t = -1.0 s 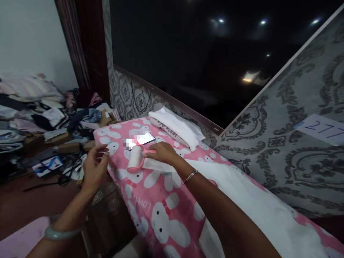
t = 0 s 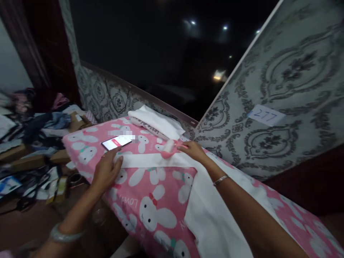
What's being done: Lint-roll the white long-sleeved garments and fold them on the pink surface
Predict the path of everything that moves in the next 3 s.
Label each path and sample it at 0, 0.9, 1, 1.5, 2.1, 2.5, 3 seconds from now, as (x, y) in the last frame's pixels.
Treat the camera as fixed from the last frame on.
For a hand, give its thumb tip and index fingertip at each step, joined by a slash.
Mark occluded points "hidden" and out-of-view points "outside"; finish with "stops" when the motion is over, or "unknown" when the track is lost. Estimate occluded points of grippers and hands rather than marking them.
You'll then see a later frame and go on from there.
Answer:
pink lint roller: (171, 149) (213, 160) (214, 166) (202, 147) (181, 154) (187, 162) (164, 153)
left hand: (121, 158)/(120, 149) (132, 165)/(133, 155) (132, 165)/(134, 154) (133, 165)/(132, 154) (134, 164)/(132, 155) (126, 159)/(126, 154) (106, 157)/(108, 151)
right hand: (176, 147)/(181, 152) (220, 162)/(220, 169) (222, 167)/(221, 172) (208, 151)/(206, 157) (190, 154)/(190, 159) (194, 162)/(192, 162) (172, 153)/(172, 156)

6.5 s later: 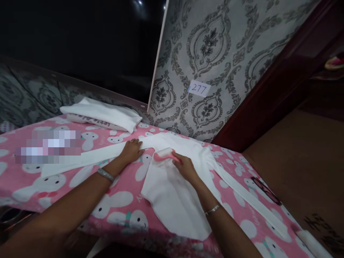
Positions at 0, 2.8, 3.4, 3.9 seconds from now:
pink lint roller: (165, 156) (210, 175) (174, 134) hidden
left hand: (143, 150)/(142, 144) (156, 152)/(157, 147) (155, 152)/(154, 145) (150, 148)/(150, 146)
right hand: (174, 162)/(172, 153) (219, 188)/(218, 178) (179, 138)/(178, 133) unknown

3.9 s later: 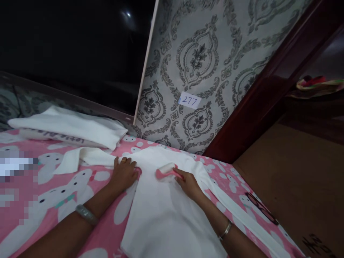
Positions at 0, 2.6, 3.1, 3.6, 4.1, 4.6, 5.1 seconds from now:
pink lint roller: hidden (224, 214) (224, 213) (228, 214) (189, 214) (212, 257) outside
left hand: (136, 170)/(136, 167) outside unknown

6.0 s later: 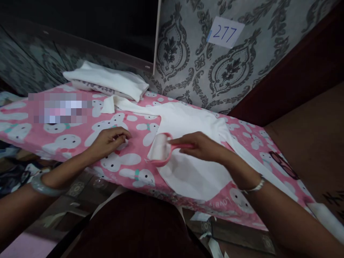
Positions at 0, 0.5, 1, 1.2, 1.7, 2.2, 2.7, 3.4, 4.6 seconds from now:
pink lint roller: (163, 149) (154, 146) (167, 169) (158, 169) (211, 137) (217, 150) (203, 147) (203, 147) (201, 145)
white long-sleeved top: (191, 154) (191, 154) (191, 154) (191, 154) (191, 154) (191, 154) (191, 154) (184, 142) (179, 148)
left hand: (128, 137)/(130, 139) (132, 132)/(132, 132) (152, 154)/(154, 157) (148, 146)/(149, 150) (182, 135)/(185, 125) (181, 131)/(181, 121) (179, 127)/(179, 119) (180, 117)/(178, 115) (158, 109)/(157, 110)
right hand: (180, 152)/(169, 145) (171, 150)/(161, 141) (183, 175)/(170, 165) (178, 171)/(168, 159) (222, 148)/(218, 136) (229, 164)/(230, 148) (238, 158)/(237, 148) (292, 148)/(288, 143) (211, 160)/(210, 149)

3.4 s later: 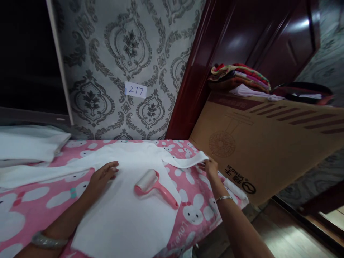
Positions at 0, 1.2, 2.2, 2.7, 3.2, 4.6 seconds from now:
pink lint roller: (152, 185) (149, 184) (164, 164) (153, 157) (155, 155) (132, 159)
white long-sleeved top: (129, 193) (129, 200) (131, 200) stops
left hand: (117, 167)/(118, 164) (90, 166)/(90, 166) (83, 208)/(88, 210) (76, 223)/(87, 217) (72, 217)/(73, 221) (106, 220)/(113, 196)
right hand: (202, 156)/(200, 153) (162, 195)/(159, 183) (164, 177)/(165, 174) (160, 166)/(161, 163) (161, 165)/(161, 162) (140, 161)/(139, 162)

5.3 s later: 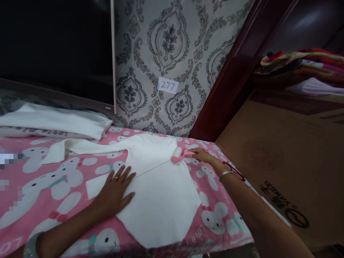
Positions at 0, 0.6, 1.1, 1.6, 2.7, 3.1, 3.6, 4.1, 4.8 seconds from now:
pink lint roller: (180, 155) (163, 160) (148, 164) (149, 169) (161, 153) (187, 155) (168, 139) (170, 152) (172, 165)
left hand: (132, 192)/(135, 175) (130, 192)/(134, 176) (117, 188)/(121, 177) (73, 194)/(80, 181) (112, 190)/(120, 171) (120, 197)/(128, 178) (119, 197)/(128, 177) (120, 197)/(128, 177) (115, 196)/(121, 187)
right hand: (190, 156)/(187, 155) (172, 158)/(171, 158) (159, 160)/(159, 161) (157, 164)/(161, 166) (167, 150)/(171, 153) (192, 151)/(197, 154) (175, 138)/(174, 140) (178, 152)/(178, 155) (179, 162)/(181, 164)

